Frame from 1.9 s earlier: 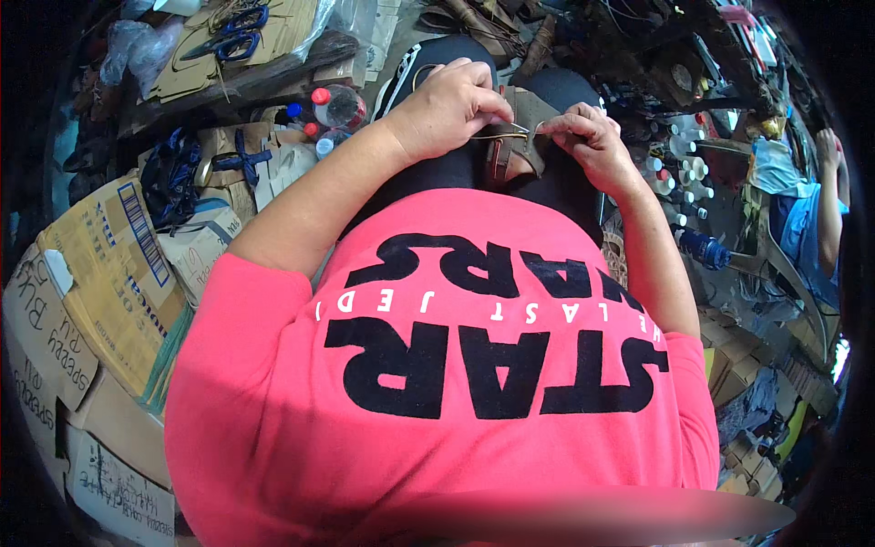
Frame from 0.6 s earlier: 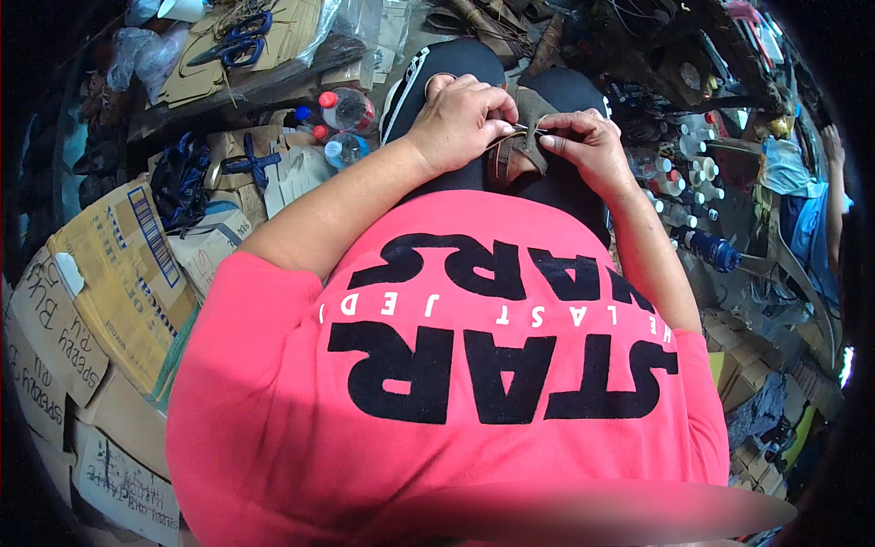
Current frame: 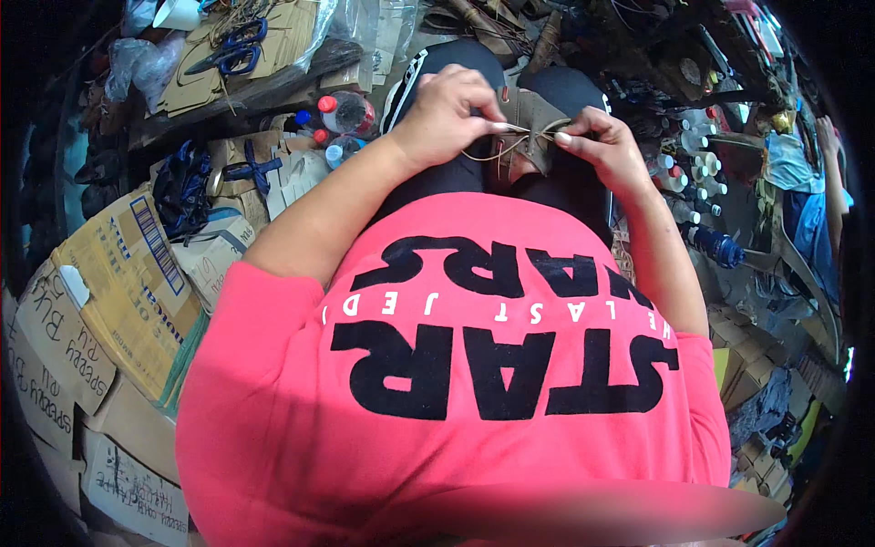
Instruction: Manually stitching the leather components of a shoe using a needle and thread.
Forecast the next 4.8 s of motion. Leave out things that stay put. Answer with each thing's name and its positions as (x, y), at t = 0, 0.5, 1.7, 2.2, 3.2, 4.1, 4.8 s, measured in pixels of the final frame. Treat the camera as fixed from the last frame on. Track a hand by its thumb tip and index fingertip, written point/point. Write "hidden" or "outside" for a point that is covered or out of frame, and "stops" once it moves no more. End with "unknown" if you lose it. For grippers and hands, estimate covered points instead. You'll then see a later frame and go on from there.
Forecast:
tan stitching thread with needles: (532, 134) (529, 136) (530, 135) (528, 158) (540, 158) stops
left hand: (497, 126)/(495, 120) (492, 130)/(505, 129) (303, 51)/(304, 54) (521, 143)/(539, 111) (525, 139)/(535, 108) (529, 139)/(535, 107) (486, 127)/(515, 110)
right hand: (555, 141)/(564, 137) (555, 139)/(552, 138) (691, 159)/(685, 158) (557, 150)/(571, 132) (577, 175)/(574, 166) (569, 157)/(560, 147) (568, 168)/(554, 153)

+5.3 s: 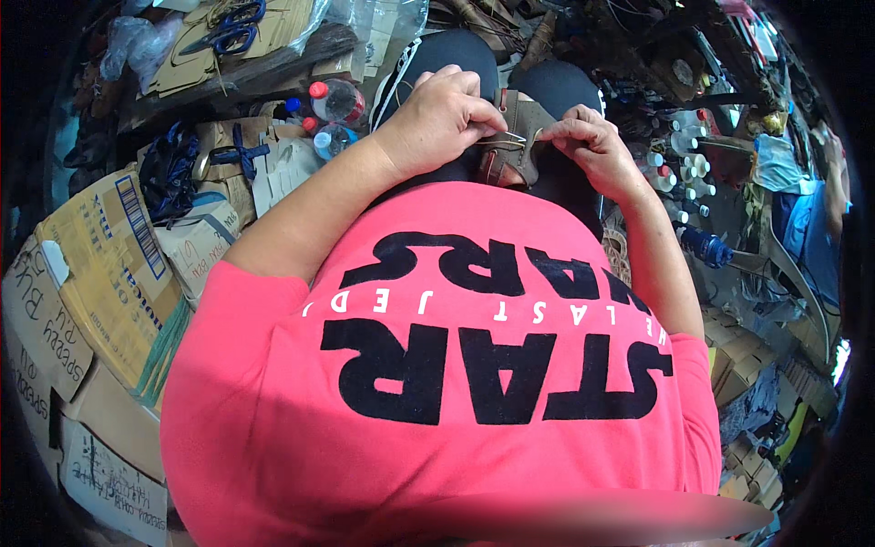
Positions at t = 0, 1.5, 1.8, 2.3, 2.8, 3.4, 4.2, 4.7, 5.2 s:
left hand: (489, 129)/(499, 125) (498, 138)/(503, 129) (492, 137)/(504, 130) (491, 131)/(510, 130) (481, 129)/(515, 131) (499, 132)/(506, 127) (500, 135)/(502, 125) (507, 131)/(507, 121) (502, 140)/(505, 137)
right hand: (571, 146)/(545, 135) (546, 147)/(541, 135) (569, 135)/(570, 124) (596, 159)/(602, 155) (603, 165)/(613, 162) (589, 86)/(587, 74) (540, 143)/(538, 129) (538, 140)/(542, 135) (540, 143)/(541, 139)

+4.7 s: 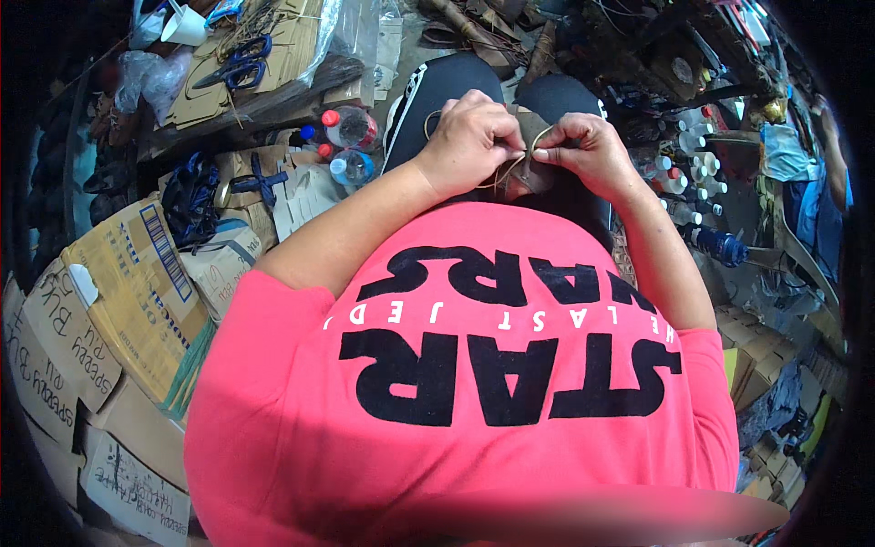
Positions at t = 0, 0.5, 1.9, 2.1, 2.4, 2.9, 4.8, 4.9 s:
left hand: (512, 150)/(511, 140) (507, 159)/(510, 156) (401, 127)/(379, 121) (355, 112)/(348, 109) (462, 115)/(481, 78) (532, 150)/(546, 122) (526, 145)/(530, 118) (526, 144)/(532, 116)
right hand: (542, 156)/(546, 150) (544, 159)/(545, 155) (634, 179)/(645, 185) (650, 202)/(662, 209) (623, 153)/(622, 120) (563, 147)/(559, 126) (564, 157)/(557, 151) (557, 156)/(555, 148)

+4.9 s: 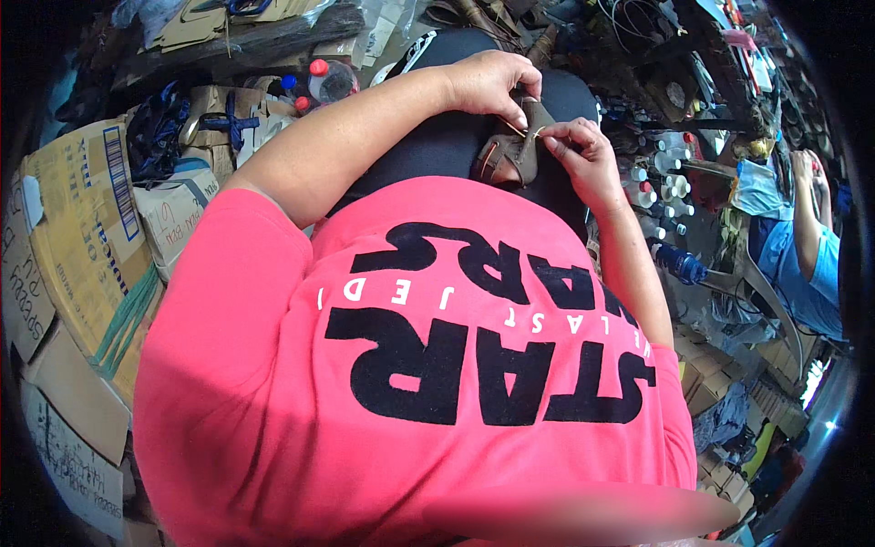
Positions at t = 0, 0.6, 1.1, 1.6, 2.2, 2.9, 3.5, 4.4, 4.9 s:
left hand: (518, 125)/(529, 99) (490, 118)/(498, 116) (496, 126)/(510, 127) (480, 122)/(505, 123) (484, 122)/(510, 124) (505, 125)/(523, 127) (495, 127)/(511, 123) (490, 124)/(493, 117) (445, 113)/(454, 114)
right hand: (547, 142)/(546, 134) (555, 145)/(541, 132) (550, 147)/(537, 136) (545, 150)/(534, 132) (560, 131)/(563, 122) (568, 109)/(564, 102) (546, 146)/(543, 133) (554, 147)/(561, 147) (565, 156)/(562, 155)

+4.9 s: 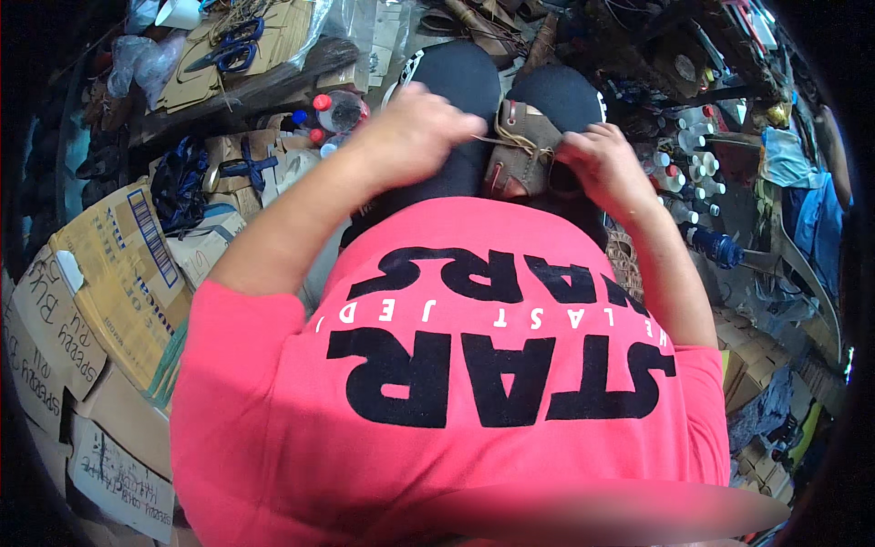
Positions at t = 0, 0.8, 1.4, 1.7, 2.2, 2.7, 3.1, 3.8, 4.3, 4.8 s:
left hand: (444, 134)/(452, 134) (251, 57)/(253, 68) (509, 125)/(526, 100) (510, 129)/(524, 100) (513, 130)/(524, 105) (517, 124)/(529, 100) (489, 121)/(496, 120) (490, 128)/(499, 128) (487, 127)/(501, 125) (492, 138)/(496, 128)
right hand: (573, 158)/(570, 158) (732, 164)/(727, 169) (564, 165)/(560, 154) (561, 155)/(555, 138) (555, 148)/(545, 137) (538, 148)/(541, 135) (563, 150)/(541, 135) (554, 148)/(540, 136) (549, 149)/(538, 133) (541, 150)/(537, 132)

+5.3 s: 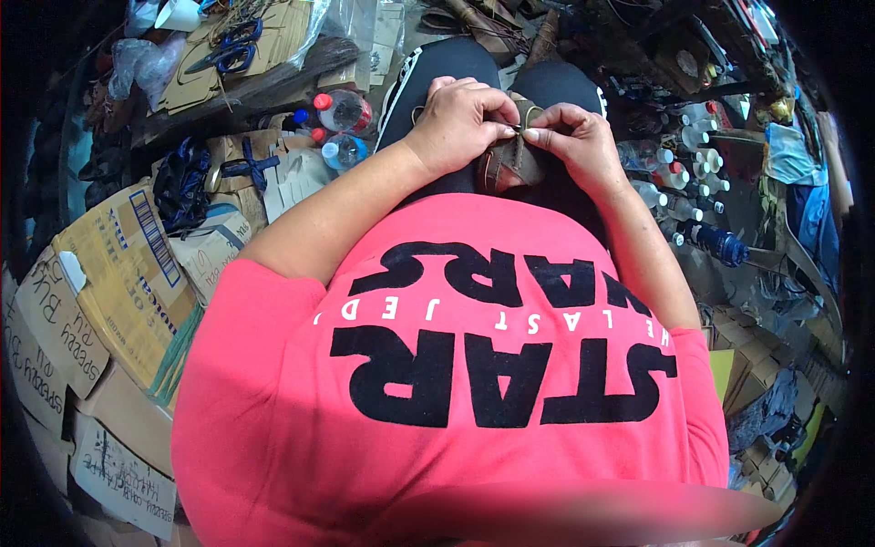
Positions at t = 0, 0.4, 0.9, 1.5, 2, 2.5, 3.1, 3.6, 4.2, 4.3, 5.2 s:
tan stitching thread with needles: (522, 129) (524, 133) (520, 142) (518, 136) (512, 137) (511, 141) (517, 138) (522, 135) (528, 146) stops
left hand: (508, 132)/(508, 126) (487, 130)/(488, 123) (482, 135)/(487, 137) (463, 128)/(466, 123) (373, 81)/(380, 85) (397, 52)/(426, 75) (449, 79)/(446, 87) (374, 101)/(366, 97) (517, 140)/(522, 115) stops
right hand: (528, 137)/(530, 127) (554, 143)/(556, 137) (546, 147)/(541, 143) (630, 103)/(616, 101) (633, 73)/(611, 67) (542, 122)/(543, 120) (612, 181)/(615, 174) (639, 190)/(641, 189) (557, 149)/(549, 122) (578, 151)/(563, 119) (561, 157)/(557, 144)

